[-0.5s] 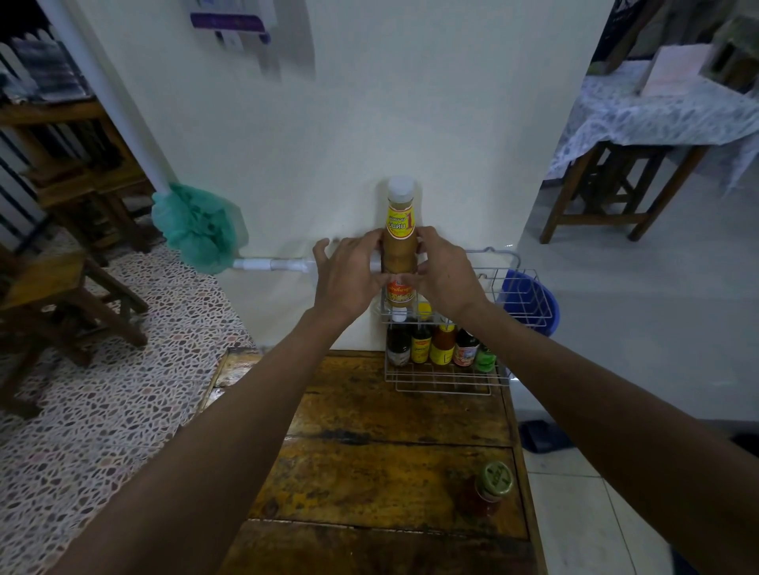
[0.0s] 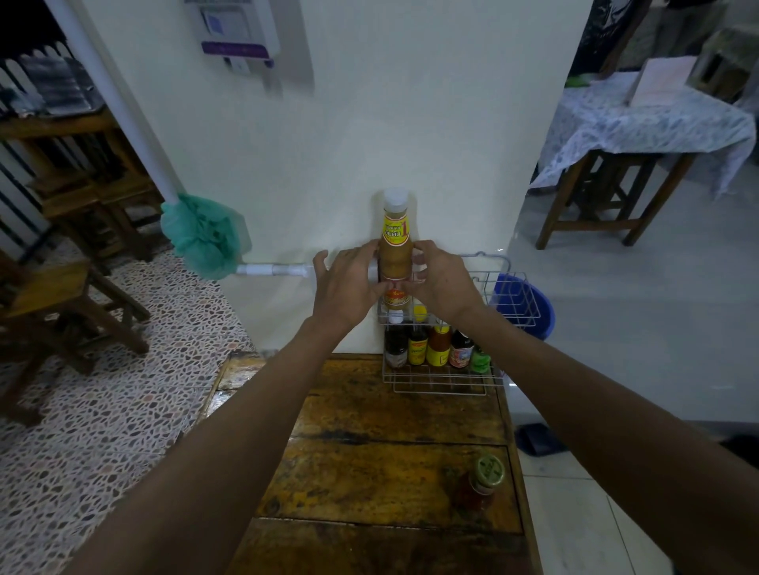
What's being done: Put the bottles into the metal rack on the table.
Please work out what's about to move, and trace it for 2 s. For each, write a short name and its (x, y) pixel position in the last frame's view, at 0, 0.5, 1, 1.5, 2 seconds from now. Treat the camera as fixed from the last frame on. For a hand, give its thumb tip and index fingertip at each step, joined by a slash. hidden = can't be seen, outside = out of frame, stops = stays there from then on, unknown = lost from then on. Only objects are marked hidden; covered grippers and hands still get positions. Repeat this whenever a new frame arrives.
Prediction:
red sauce bottle with green-gold cap: (479, 484) (479, 484) (478, 471) (451, 237) (432, 255)
left hand: (388, 281)/(376, 244) (452, 492)/(442, 446) (489, 506)/(477, 468) (451, 284)/(437, 251) (442, 305)/(429, 286)
right hand: (397, 289)/(414, 251) (505, 445)/(501, 423) (478, 487)/(483, 454) (450, 230)/(465, 215) (430, 246)/(444, 234)

